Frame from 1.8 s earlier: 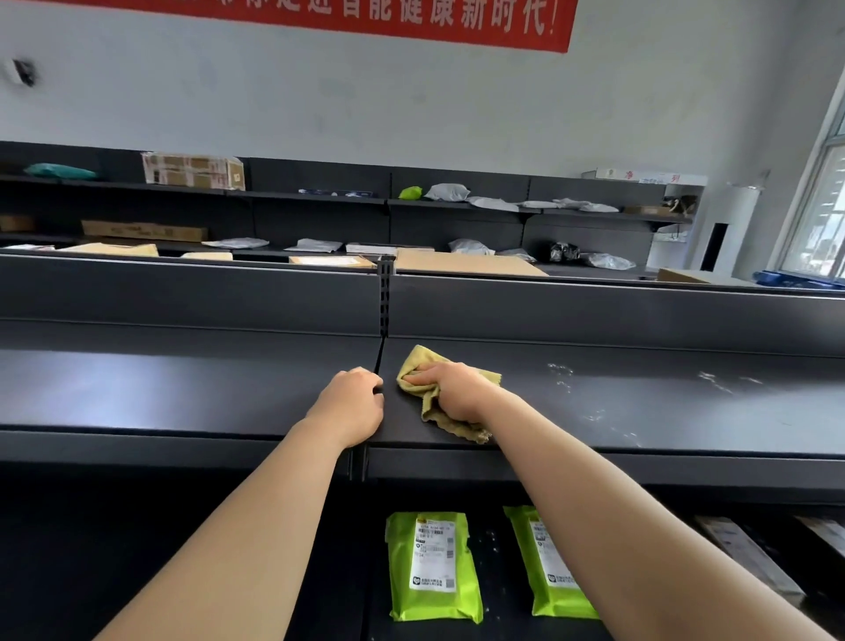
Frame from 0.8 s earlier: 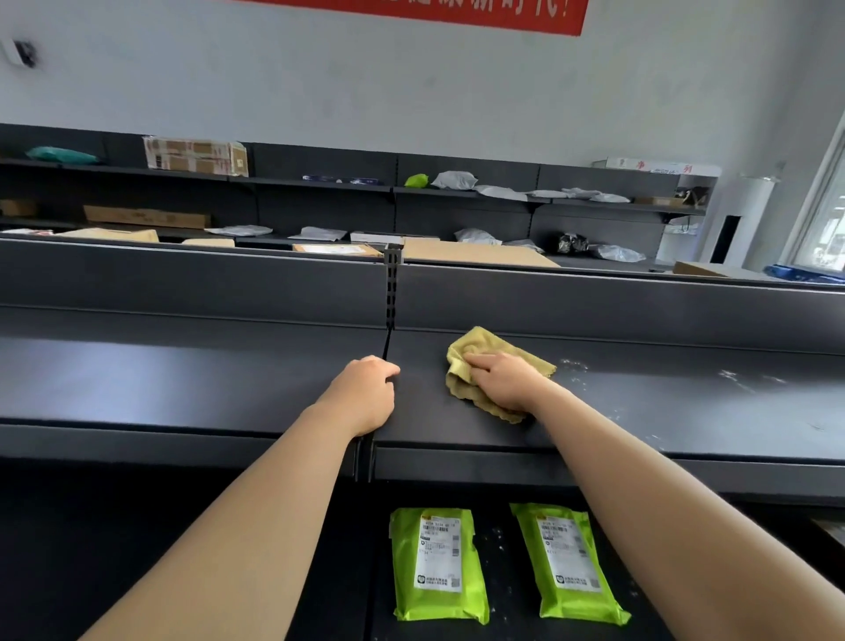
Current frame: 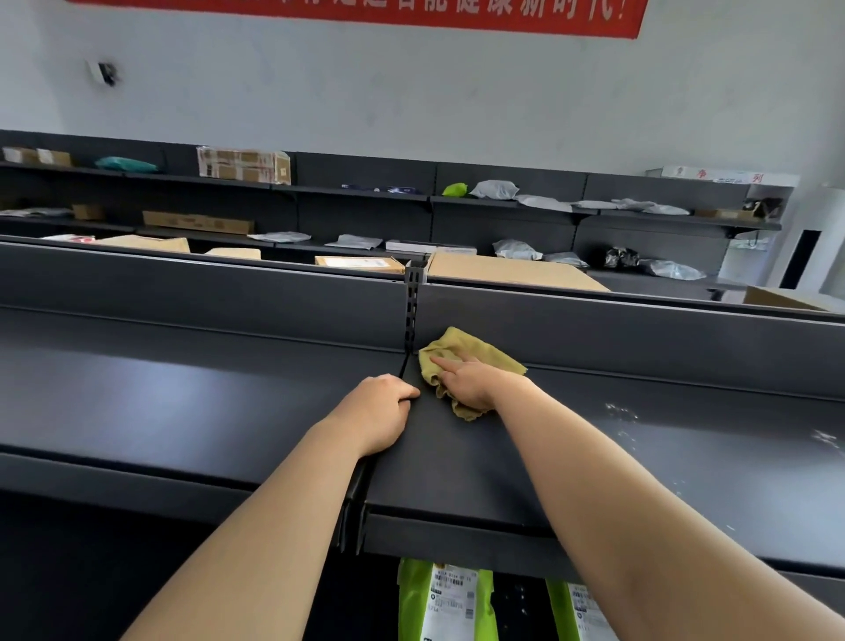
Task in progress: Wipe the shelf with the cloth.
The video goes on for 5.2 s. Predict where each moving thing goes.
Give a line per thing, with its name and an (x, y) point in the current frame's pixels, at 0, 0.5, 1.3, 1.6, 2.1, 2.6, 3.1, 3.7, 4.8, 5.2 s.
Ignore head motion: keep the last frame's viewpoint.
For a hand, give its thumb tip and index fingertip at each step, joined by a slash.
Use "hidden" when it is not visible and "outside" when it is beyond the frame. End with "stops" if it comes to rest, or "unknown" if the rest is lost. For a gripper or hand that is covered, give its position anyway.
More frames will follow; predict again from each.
yellow-green cleaning cloth: (466, 369) (546, 387) (596, 456) (652, 489) (570, 502) (502, 502) (703, 528) (648, 458) (648, 413) (584, 384)
left hand: (403, 394)/(420, 385) (393, 403)/(408, 404) (420, 451)/(420, 472) (419, 459)/(427, 457) (397, 459)/(400, 459) (378, 474)/(384, 469) (465, 471)/(452, 463) (507, 459)/(518, 438) (542, 418)/(547, 411) (545, 414)/(551, 408)
right hand: (444, 369)/(436, 354) (519, 387)/(516, 371) (552, 456)/(548, 427) (606, 480)/(598, 447) (516, 516)/(513, 472) (462, 535)/(455, 478) (676, 532)/(641, 484) (625, 464)/(585, 433) (629, 412)/(601, 396) (571, 390)/(549, 368)

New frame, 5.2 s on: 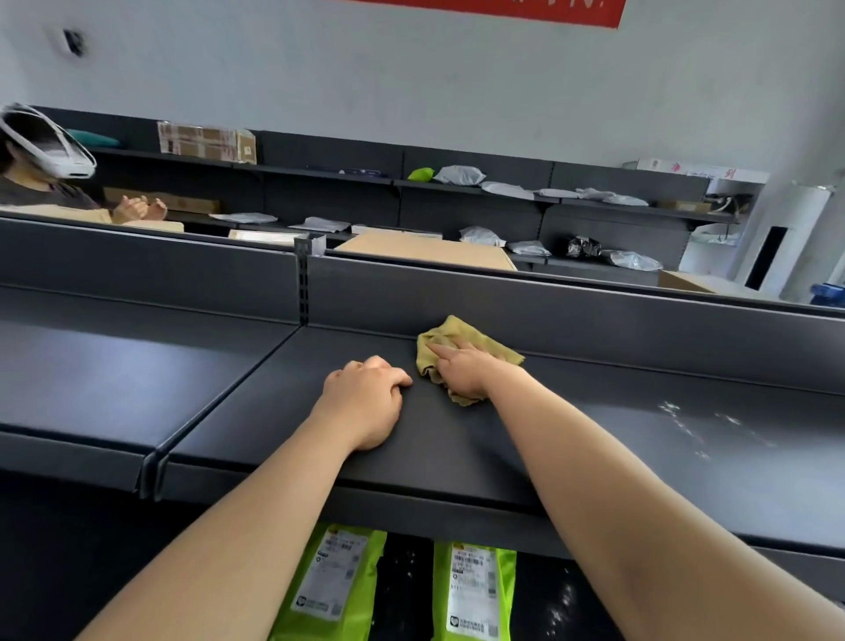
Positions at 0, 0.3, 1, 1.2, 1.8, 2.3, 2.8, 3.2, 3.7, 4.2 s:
yellow-green cleaning cloth: (462, 355) (530, 360) (519, 417) (577, 443) (467, 466) (541, 494) (687, 482) (695, 423) (652, 396) (695, 384)
left hand: (396, 379)/(412, 374) (394, 378)/(411, 373) (391, 378)/(410, 376) (391, 386)/(395, 400) (345, 408)/(370, 406) (335, 427)/(371, 407) (532, 447)/(503, 427) (610, 433)/(595, 421) (622, 428)/(606, 412) (618, 429)/(605, 409)
right hand: (446, 360)/(434, 341) (503, 361)/(499, 346) (478, 424)/(479, 395) (540, 445)/(537, 409) (428, 479)/(430, 438) (514, 520)/(502, 458) (680, 485)/(629, 448) (667, 421)/(648, 400) (634, 399)/(603, 379) (670, 385)/(658, 368)

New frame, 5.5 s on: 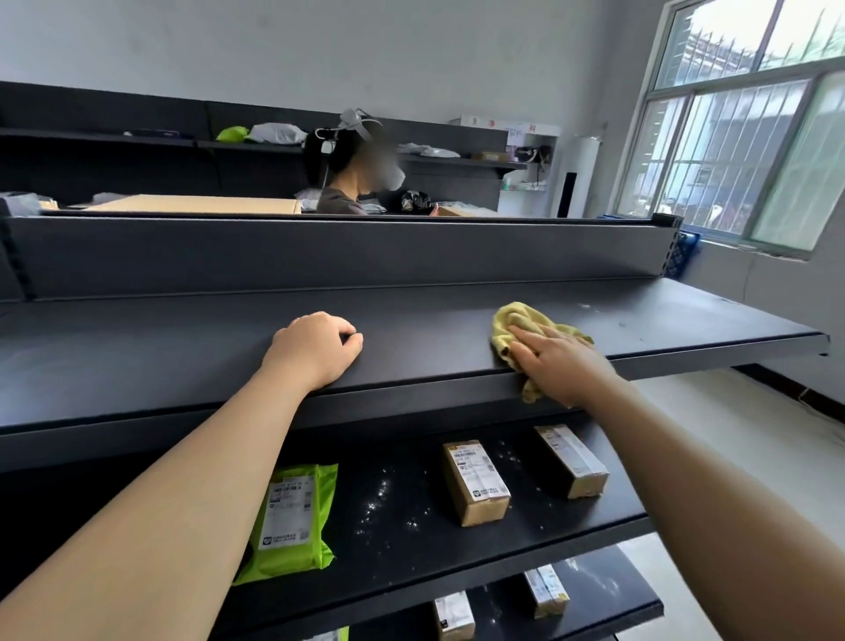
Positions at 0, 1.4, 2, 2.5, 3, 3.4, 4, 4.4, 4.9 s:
yellow-green cleaning cloth: (532, 340) (505, 299) (580, 298) (586, 315) (621, 323) (625, 330) (630, 310) (620, 295) (607, 292)
left hand: (357, 330)/(358, 336) (468, 318)/(458, 312) (465, 318)/(458, 313) (468, 319)/(462, 315) (489, 320)/(481, 329) (515, 319)/(507, 333) (564, 313)/(566, 312) (580, 308)/(572, 309) (598, 303)/(587, 302)
right hand: (512, 343)/(508, 321) (503, 304)/(488, 298) (566, 300)/(558, 285) (568, 314)/(559, 300) (594, 324)/(583, 309) (613, 329)/(595, 315) (630, 324)/(610, 319) (622, 303)/(604, 297) (604, 295)/(587, 285)

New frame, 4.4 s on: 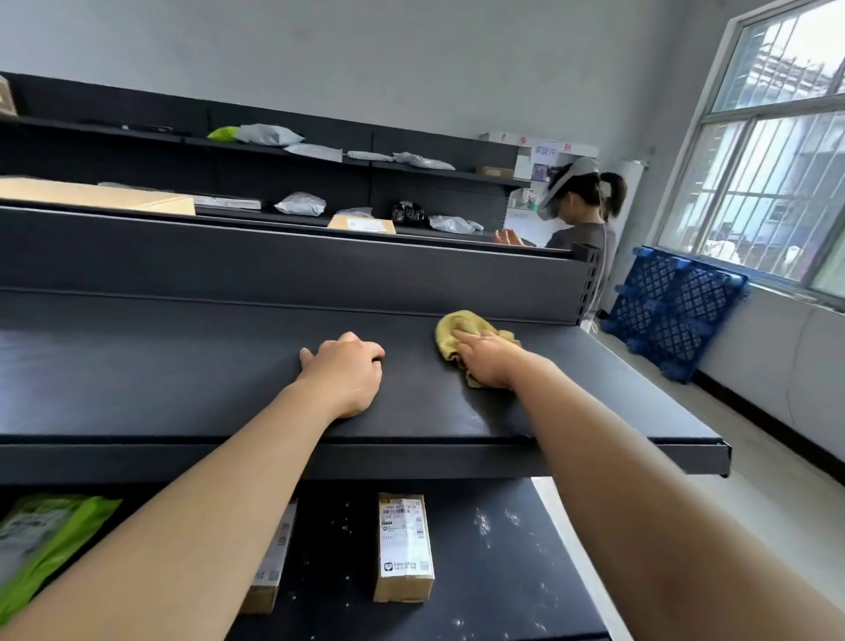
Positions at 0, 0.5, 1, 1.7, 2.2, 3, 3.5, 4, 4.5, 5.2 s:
yellow-green cleaning cloth: (471, 342) (468, 336) (550, 332) (612, 373) (520, 391) (652, 426) (613, 383) (440, 365) (419, 414) (537, 395)
left hand: (371, 355)/(381, 354) (409, 352)/(413, 347) (430, 349)/(438, 347) (411, 360)/(423, 360) (390, 381)/(403, 383) (376, 388)/(394, 386) (339, 383)/(345, 393) (283, 381)/(293, 384) (265, 397)/(270, 417) (390, 397)/(398, 409)
right hand: (463, 353)/(458, 342) (456, 340)/(450, 324) (519, 331)/(527, 316) (586, 369)/(598, 354) (478, 388)/(484, 363) (631, 421)/(621, 393) (592, 384)/(586, 361) (433, 383)/(421, 343) (436, 400)/(395, 370) (577, 391)/(560, 372)

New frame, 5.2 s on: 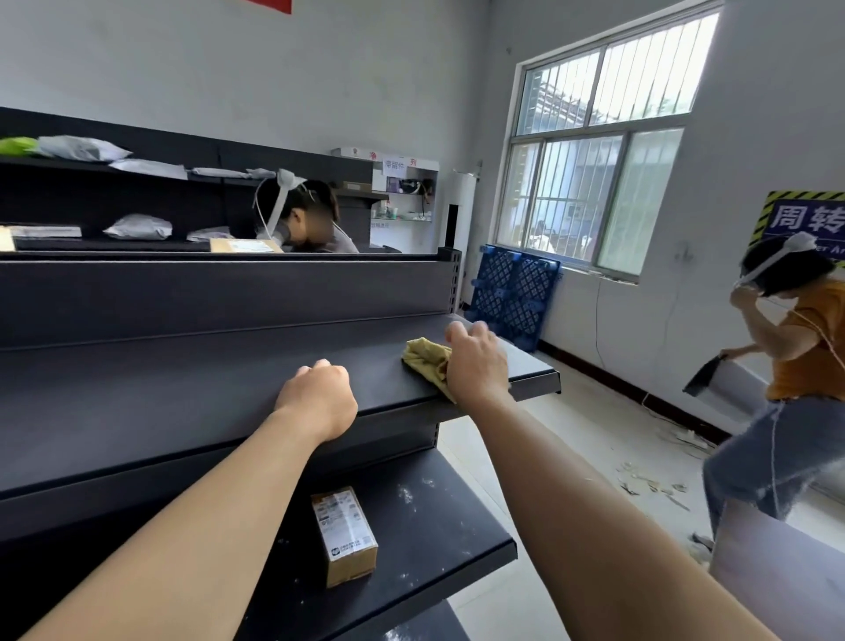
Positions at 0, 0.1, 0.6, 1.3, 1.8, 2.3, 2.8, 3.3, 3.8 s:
yellow-green cleaning cloth: (437, 363) (431, 362) (484, 341) (448, 318) (474, 321) (504, 345) (358, 362) (346, 354) (457, 330)
left hand: (326, 388)/(335, 396) (334, 383)/(342, 392) (354, 363)/(360, 368) (371, 349)/(376, 354) (372, 345)/(377, 344) (342, 370)/(347, 369) (205, 415)/(190, 433) (273, 394)/(276, 397) (318, 373)/(325, 368)
right hand: (463, 354)/(450, 343) (433, 359)/(414, 355) (463, 344)/(455, 336) (440, 325)/(432, 315) (466, 333)/(461, 321) (481, 351)/(479, 337) (331, 375)/(322, 354) (339, 367)/(316, 358) (443, 340)/(445, 324)

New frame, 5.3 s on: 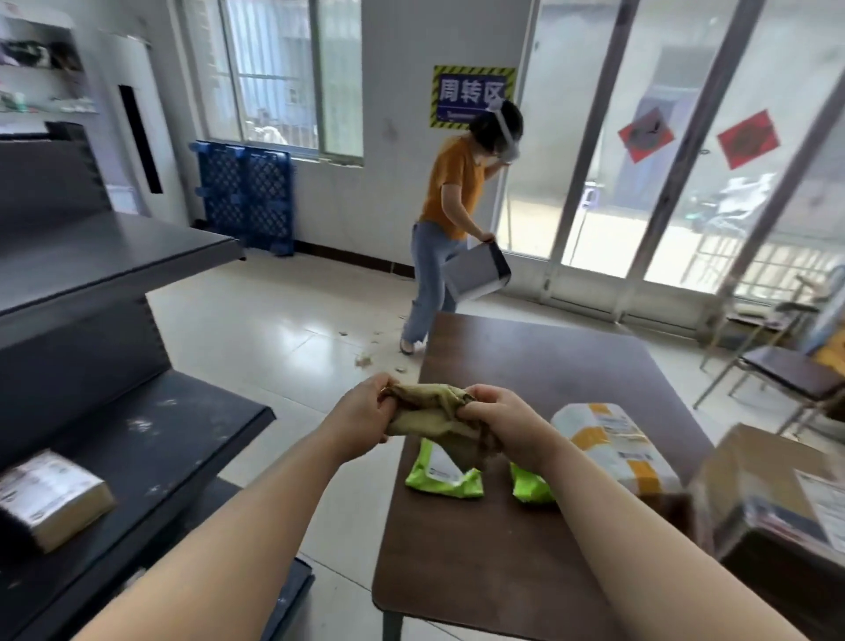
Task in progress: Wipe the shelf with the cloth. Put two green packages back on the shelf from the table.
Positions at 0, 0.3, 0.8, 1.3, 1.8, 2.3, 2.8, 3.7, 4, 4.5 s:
yellow-green cleaning cloth: (436, 418) (527, 477) (586, 545) (570, 574) (555, 565) stops
flat green package with label: (444, 472) (444, 472) (444, 472) (444, 472) (444, 472) (444, 472) (454, 456) (421, 445) (401, 456) (298, 515)
crumpled green package with label: (532, 482) (532, 482) (532, 482) (532, 482) (532, 482) (532, 482) (543, 395) (578, 383) (600, 402) (522, 450)
left hand: (391, 396)/(402, 399) (496, 485)/(489, 467) (532, 517)/(536, 513) (530, 523)/(519, 513) (488, 457)/(476, 441) (487, 473)/(451, 429) (488, 470)/(450, 433) (465, 455)/(410, 417) (450, 459)/(385, 424) (371, 504)/(269, 481)
right hand: (458, 417)/(452, 411) (557, 461)/(546, 458) (621, 533)/(622, 533) (598, 536)/(588, 517) (537, 467)/(542, 444) (519, 466)/(528, 430) (520, 467)/(536, 431) (510, 436)/(517, 407) (493, 426)/(494, 395) (423, 438)/(420, 402)

